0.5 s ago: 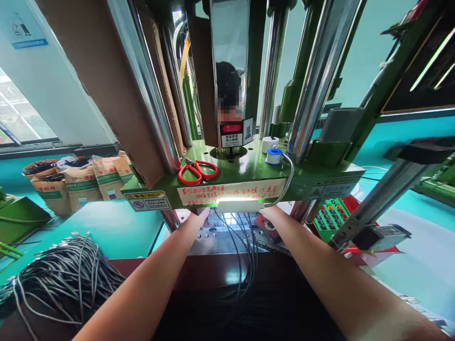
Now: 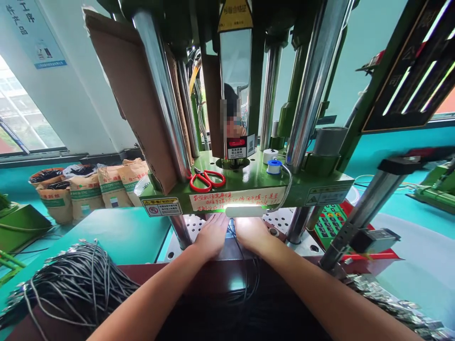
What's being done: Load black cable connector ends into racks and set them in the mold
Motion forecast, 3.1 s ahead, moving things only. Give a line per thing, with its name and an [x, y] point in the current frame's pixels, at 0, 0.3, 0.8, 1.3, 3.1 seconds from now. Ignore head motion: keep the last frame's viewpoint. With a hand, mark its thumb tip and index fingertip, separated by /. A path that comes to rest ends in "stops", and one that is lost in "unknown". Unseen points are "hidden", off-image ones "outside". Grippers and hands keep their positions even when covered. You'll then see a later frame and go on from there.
small bunch of black cables with connectors: [245, 258] [247, 270] [246, 253] [250, 255] hidden
left hand: [226, 229]/[234, 221] [220, 231]/[228, 216] [230, 234]/[242, 221] [236, 236]/[247, 220] unknown
right hand: [229, 220]/[230, 215] [227, 221]/[229, 218] [252, 217]/[251, 218] [252, 221]/[248, 222] unknown

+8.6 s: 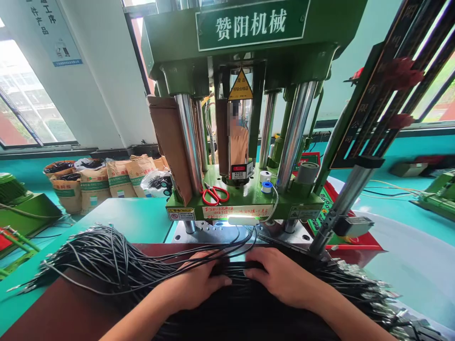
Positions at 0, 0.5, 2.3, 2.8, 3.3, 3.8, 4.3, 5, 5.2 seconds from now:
slotted metal rack bar: [283, 243] [283, 243] hidden [300, 244] [303, 261] [308, 282] [303, 280] [310, 294] [305, 290]
small bunch of black cables with connectors: hidden hidden hidden [279, 309] [275, 306] [287, 316] [288, 314] [284, 310] [291, 309]
right hand: [247, 270]/[244, 270] [253, 276]/[250, 274] [294, 242]/[281, 238] [337, 262]/[315, 249] unknown

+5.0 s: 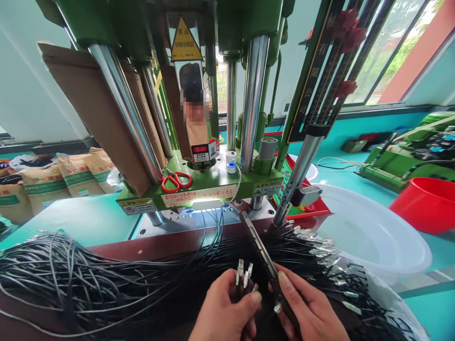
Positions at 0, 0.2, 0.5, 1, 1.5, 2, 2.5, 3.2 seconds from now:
small bunch of black cables with connectors: [243, 286] [250, 284] [249, 284] [249, 281] [241, 276] [253, 287] [253, 288] [251, 284]
left hand: [263, 291]/[255, 287] [274, 291]/[264, 293] [274, 293]/[267, 297] [277, 291]/[269, 298] [253, 267]/[252, 273] [259, 288]/[261, 297] [257, 288]/[261, 298] [257, 273]/[254, 285]

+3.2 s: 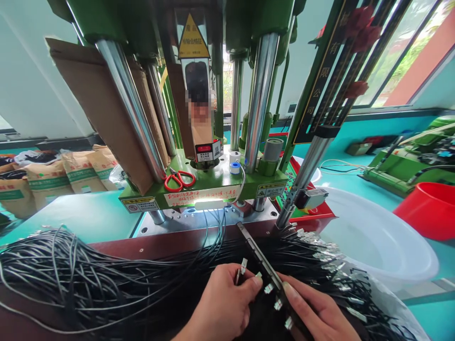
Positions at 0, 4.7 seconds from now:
slotted metal rack bar: [269, 270] [271, 246]
small bunch of black cables with connectors: [255, 287] [256, 271]
left hand: [260, 276]/[257, 288] [222, 233]/[217, 245]
right hand: [285, 285]/[269, 271] [285, 265]/[279, 268]

